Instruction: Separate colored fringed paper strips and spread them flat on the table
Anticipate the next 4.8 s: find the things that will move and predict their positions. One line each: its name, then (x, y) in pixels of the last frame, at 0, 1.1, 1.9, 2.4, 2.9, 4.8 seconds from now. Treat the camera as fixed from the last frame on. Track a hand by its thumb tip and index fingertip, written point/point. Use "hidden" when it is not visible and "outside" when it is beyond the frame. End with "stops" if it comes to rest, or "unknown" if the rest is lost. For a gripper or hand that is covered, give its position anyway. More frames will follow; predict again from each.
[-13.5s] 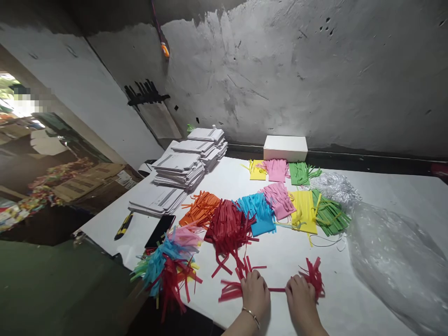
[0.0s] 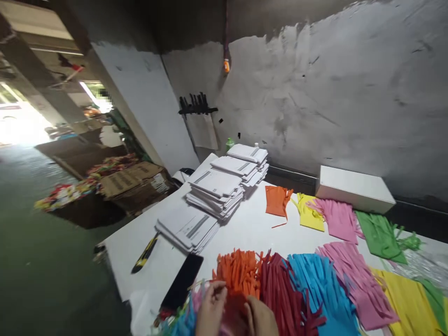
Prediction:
large orange fringed paper stack: (237, 285) outside outside outside outside outside
left hand: (228, 285)/(226, 284) outside outside outside outside (243, 313)/(246, 304)

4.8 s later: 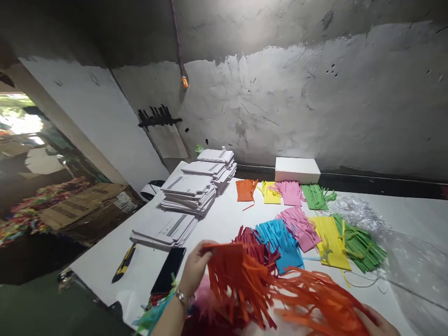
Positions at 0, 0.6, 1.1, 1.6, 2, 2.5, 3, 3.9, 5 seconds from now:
large orange fringed paper stack: (234, 275) (215, 242) (216, 238) stops
orange fringed paper sheet: (333, 306) (331, 324) outside outside outside outside outside outside outside
left hand: (213, 250)/(216, 247) (203, 248)/(202, 250) outside/(329, 314) outside outside outside outside outside outside

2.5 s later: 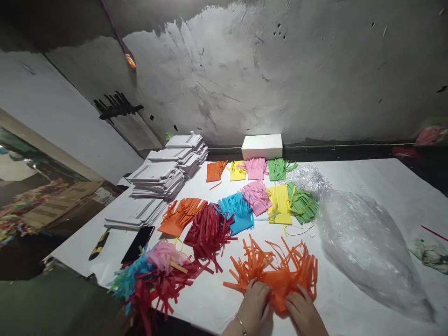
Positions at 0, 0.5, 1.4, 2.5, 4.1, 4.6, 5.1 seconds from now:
left hand: (267, 306)/(276, 294) (269, 304)/(273, 302) (268, 305)/(274, 307) (266, 304)/(271, 306) (269, 303)/(271, 306) (262, 290)/(265, 292) (258, 275)/(258, 275)
right hand: (294, 307)/(282, 303) (293, 304)/(281, 295) (286, 305)/(282, 307) (280, 302)/(280, 307) (284, 303)/(273, 297) (291, 295)/(281, 292) (284, 284)/(276, 277)

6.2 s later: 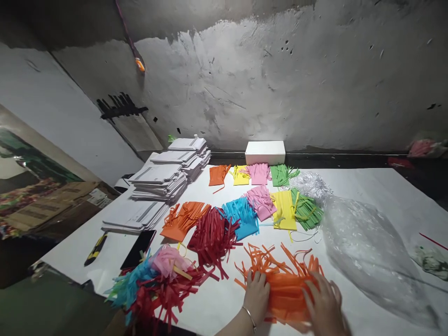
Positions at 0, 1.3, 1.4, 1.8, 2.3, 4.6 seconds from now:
orange fringed paper sheet: (286, 292) (274, 287) (274, 287) (273, 288) (278, 290) (276, 286)
left hand: (269, 287)/(269, 288) (267, 279)/(266, 278) (267, 279)/(266, 276) (268, 282)/(269, 285) (267, 286)/(267, 288) (275, 286)/(274, 289)
right hand: (304, 292)/(301, 284) (285, 284)/(280, 287) (283, 285)/(278, 290) (279, 285)/(274, 286) (293, 291)/(288, 290) (282, 285)/(277, 288)

